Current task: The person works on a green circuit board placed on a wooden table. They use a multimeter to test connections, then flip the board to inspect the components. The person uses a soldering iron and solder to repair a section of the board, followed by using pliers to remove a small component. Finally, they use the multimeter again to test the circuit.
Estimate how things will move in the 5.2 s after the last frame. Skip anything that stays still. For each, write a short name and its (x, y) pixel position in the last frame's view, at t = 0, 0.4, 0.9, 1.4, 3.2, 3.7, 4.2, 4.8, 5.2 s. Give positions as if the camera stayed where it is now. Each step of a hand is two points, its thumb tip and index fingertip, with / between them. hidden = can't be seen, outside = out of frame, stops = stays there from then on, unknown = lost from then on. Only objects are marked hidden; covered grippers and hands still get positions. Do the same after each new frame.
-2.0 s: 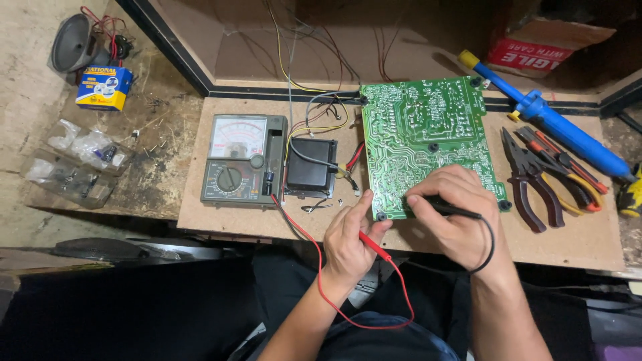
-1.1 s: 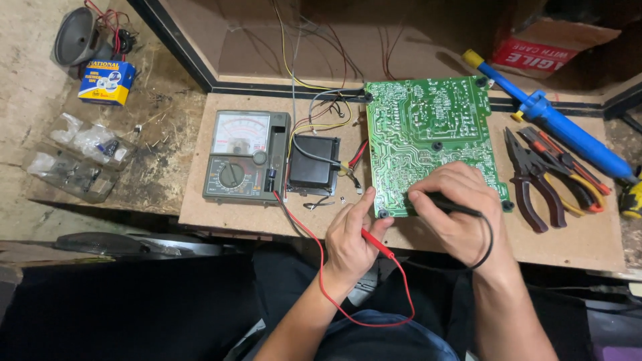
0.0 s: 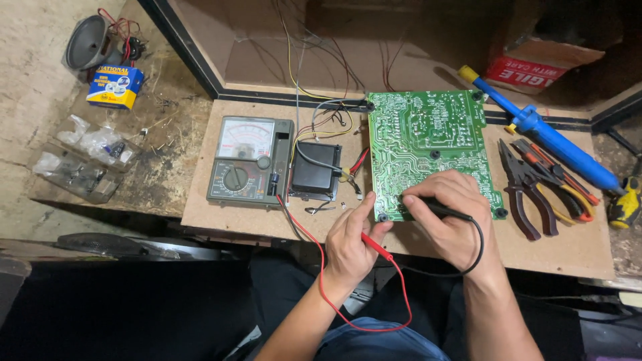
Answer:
red multimeter probe with lead: (376, 246) (376, 246) (360, 261) (369, 354) hidden (333, 247) (381, 224) (373, 218) (375, 220)
black multimeter probe with lead: (438, 208) (436, 209) (493, 293) hidden hidden (489, 252) (460, 207) (450, 208) (450, 209)
left hand: (389, 222)/(372, 194) (389, 223)/(372, 194) (373, 236)/(366, 216) (383, 327)/(394, 311) unknown
right hand: (405, 196)/(404, 198) (403, 196)/(405, 198) (465, 272)/(443, 261) (417, 300)/(421, 280) (444, 287)/(443, 290) (490, 263)/(477, 246) (441, 197)/(436, 191) (428, 199)/(425, 195) (427, 199)/(425, 194)

